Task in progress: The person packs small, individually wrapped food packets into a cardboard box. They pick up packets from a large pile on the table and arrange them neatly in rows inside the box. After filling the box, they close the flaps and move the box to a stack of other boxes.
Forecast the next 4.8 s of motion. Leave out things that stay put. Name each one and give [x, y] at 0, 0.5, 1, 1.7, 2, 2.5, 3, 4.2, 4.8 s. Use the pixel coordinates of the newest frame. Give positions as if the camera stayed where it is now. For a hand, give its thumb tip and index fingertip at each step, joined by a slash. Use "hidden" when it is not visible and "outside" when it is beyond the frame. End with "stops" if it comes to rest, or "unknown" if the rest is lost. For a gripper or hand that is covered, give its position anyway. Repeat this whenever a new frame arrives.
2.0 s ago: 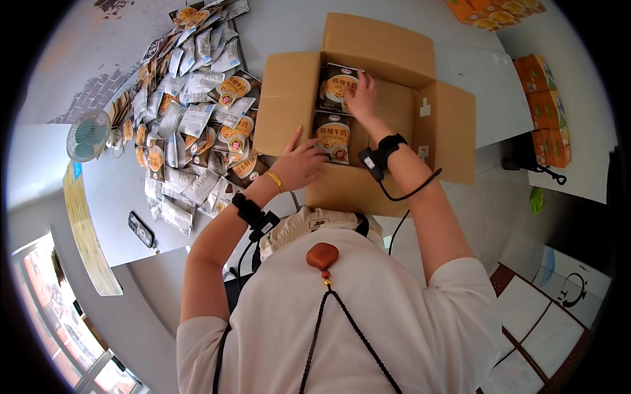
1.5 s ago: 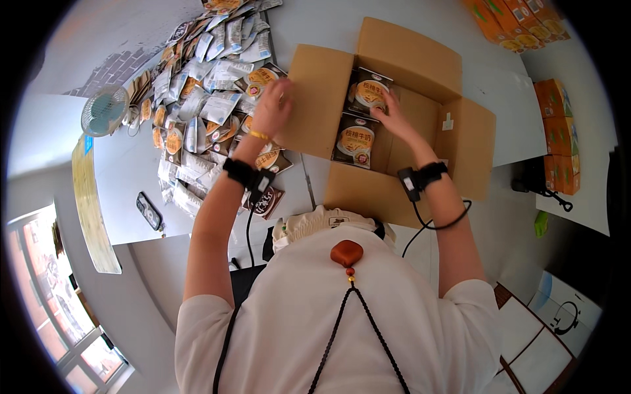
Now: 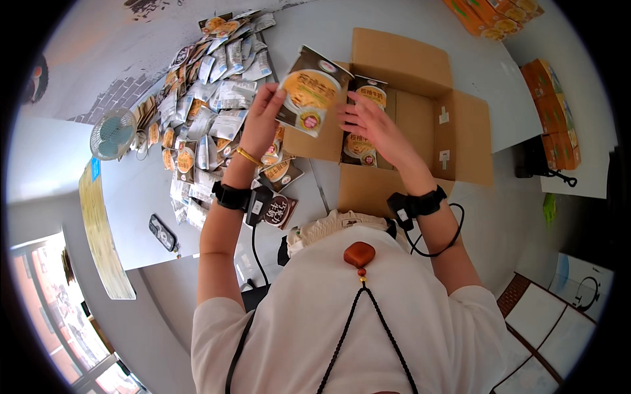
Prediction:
walnut milk packet: [313, 91] [368, 130] [392, 108] [386, 98] [385, 100] [386, 97] [386, 97] [378, 93] [380, 98]
walnut milk packet: hidden hidden hidden hidden hidden [222, 110] [358, 105] [392, 99] [393, 101]
left hand: [281, 93]/[286, 94] [353, 110]/[354, 116] [375, 108]/[372, 100] [367, 111]/[367, 101] [259, 110]/[257, 99] [217, 103]/[216, 100] [329, 86]/[329, 86] [379, 124]/[379, 104] [241, 140]/[236, 124]
right hand: [363, 106]/[349, 103] [396, 105]/[382, 103] [404, 107]/[394, 108] [372, 109]/[386, 94] [380, 106]/[392, 94] [391, 126]/[387, 115] [388, 117]/[377, 114] [379, 105]/[395, 91] [390, 131]/[397, 113]

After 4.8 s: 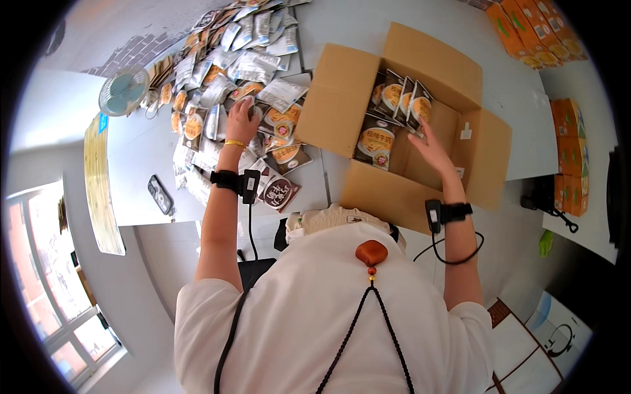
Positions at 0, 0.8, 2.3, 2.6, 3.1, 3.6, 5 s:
walnut milk packet: [245, 106] [286, 113] [429, 109] stops
walnut milk packet: [282, 94] [282, 94] [282, 94] [282, 94] [273, 80] [296, 93] [435, 113]
left hand: [255, 114]/[252, 97] [250, 91]/[264, 91] [308, 107]/[311, 95] [276, 103]/[273, 85] [277, 86]/[274, 82] [269, 55]/[270, 51] [382, 120]/[391, 111]
right hand: [409, 135]/[420, 118] [384, 122]/[361, 123] [417, 106]/[433, 105] [419, 142]/[425, 133] [413, 162]/[410, 148] [392, 134]/[388, 115] [429, 107]/[443, 106]

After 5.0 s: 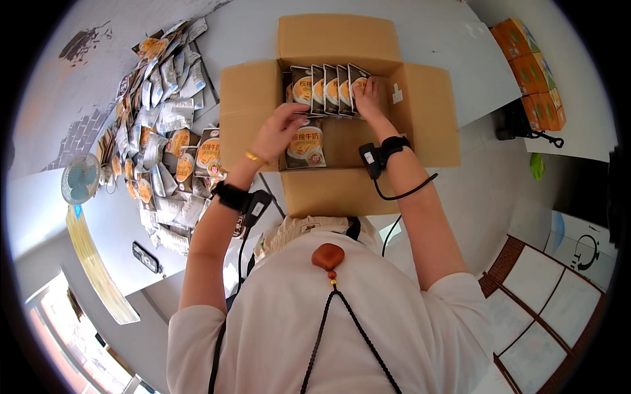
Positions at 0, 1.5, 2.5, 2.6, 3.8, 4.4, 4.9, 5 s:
walnut milk packet: hidden [270, 136] [374, 90] [371, 90] [378, 93] [378, 93] [367, 79] [368, 79]
walnut milk packet: hidden hidden hidden hidden [172, 133] [342, 112] [382, 85] [383, 85]
left hand: [299, 121]/[305, 107] [266, 169]/[271, 146] [299, 116]/[306, 108] [265, 122]/[272, 113] [163, 142]/[172, 140] [331, 129]/[322, 94] [367, 99]/[364, 90] [371, 95]/[362, 87]
right hand: [354, 83]/[371, 76] [292, 121]/[269, 126] [356, 90]/[375, 74] [357, 90]/[374, 73] [347, 133]/[346, 111] [358, 119]/[363, 104] [370, 97]/[381, 82] [370, 99]/[382, 83]

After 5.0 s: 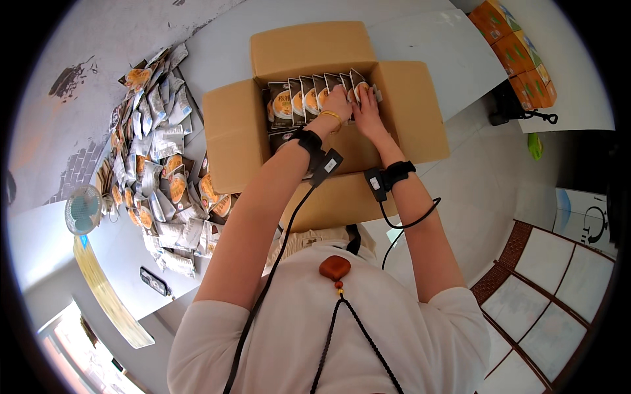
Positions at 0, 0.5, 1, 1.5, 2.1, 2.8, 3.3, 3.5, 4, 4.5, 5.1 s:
walnut milk packet: [346, 84] [345, 82] [346, 98] stops
walnut milk packet: [206, 192] [206, 192] [206, 192] [211, 172] [268, 178] [299, 149] [301, 154] [298, 152] [294, 151] [277, 159] [283, 154]
walnut milk packet: [205, 217] [205, 217] [205, 217] [205, 217] [205, 217] [205, 217] [205, 217] [205, 217] [222, 210] [194, 183] [307, 148]
left hand: [351, 99]/[342, 93] [349, 91]/[342, 93] [195, 186]/[193, 177] [216, 179]/[203, 167] [230, 139]/[248, 147] [290, 150]/[292, 131] [279, 150]/[278, 142] [203, 174]/[195, 167] [226, 191]/[216, 182] [192, 182]/[194, 183] [283, 170]/[282, 163]
right hand: [351, 104]/[361, 85] [350, 105]/[356, 85] [317, 156]/[314, 136] [274, 180]/[268, 168] [267, 163]/[252, 165] [305, 156]/[314, 137] [315, 156]/[310, 131] [310, 161]/[305, 131] [315, 158]/[308, 132] [284, 162]/[278, 150] [311, 158]/[319, 129]

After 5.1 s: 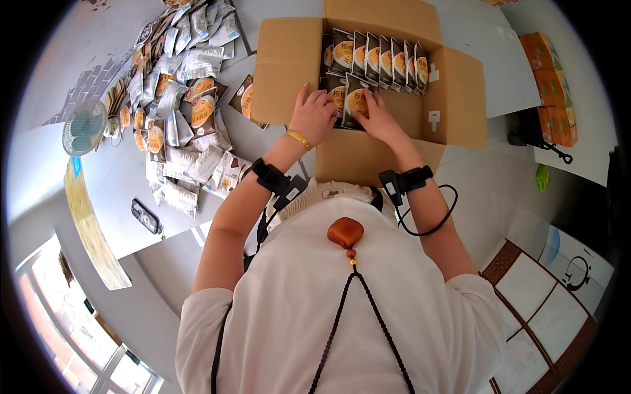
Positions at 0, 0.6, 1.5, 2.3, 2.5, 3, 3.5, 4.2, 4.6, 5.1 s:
chocolate milk packet: [250, 179] [250, 177] [372, 103] [373, 106] [372, 106] [372, 106] [371, 103] [365, 113] [366, 103] [368, 93]
walnut milk packet: [246, 100] [246, 100] [246, 100] [246, 100] [246, 100] [246, 100] [257, 103] [217, 111] [381, 99] [384, 106]
left hand: [330, 114]/[331, 108] [227, 179]/[215, 171] [363, 127]/[371, 108] [359, 106]/[359, 91] [358, 103]/[346, 101] [337, 90]/[332, 86] [261, 99]/[241, 89] [208, 101]/[195, 93] [372, 79]/[363, 50] [370, 116]/[379, 103]
right hand: [355, 113]/[369, 88] [365, 117]/[366, 88] [389, 94]/[380, 84] [372, 108]/[388, 93] [368, 108]/[386, 93] [368, 108]/[381, 89] [377, 114]/[383, 97] [365, 109]/[363, 91] [398, 93]/[388, 88] [376, 118]/[392, 96]

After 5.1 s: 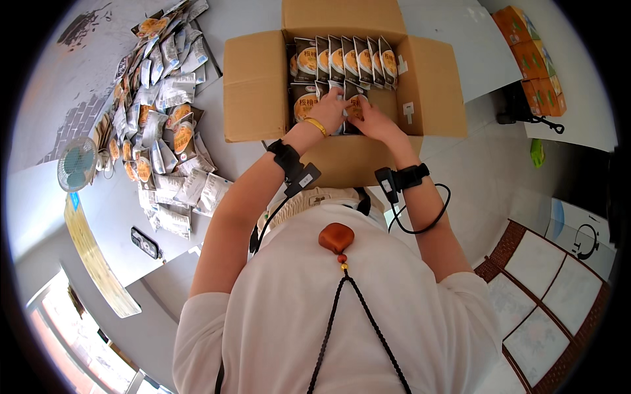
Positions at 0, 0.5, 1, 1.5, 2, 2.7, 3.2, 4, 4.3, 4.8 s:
chocolate milk packet: [336, 97] [333, 109] stops
walnut milk packet: [214, 194] [214, 194] [229, 195] [222, 173] [336, 106] [374, 93] [369, 101] [368, 106] [370, 102] [360, 102]
silver-backed milk packet: [192, 187] [192, 187] [192, 187] [192, 187] [192, 187] [192, 187] [192, 187] [192, 187] [192, 187] [202, 200]
left hand: [343, 119]/[349, 104] [226, 143]/[226, 132] [232, 194]/[222, 181] [227, 188]/[224, 189] [313, 102]/[314, 89] [345, 83]/[337, 73] [370, 91]/[363, 73] [226, 130]/[227, 119] [200, 196]/[185, 181] [209, 196]/[207, 194]
right hand: [349, 120]/[363, 95] [351, 126]/[363, 100] [312, 124]/[310, 104] [311, 133]/[298, 133] [353, 105]/[352, 86] [395, 103]/[388, 93] [377, 105]/[381, 93] [359, 118]/[378, 91] [358, 107]/[376, 84] [334, 125]/[330, 106]

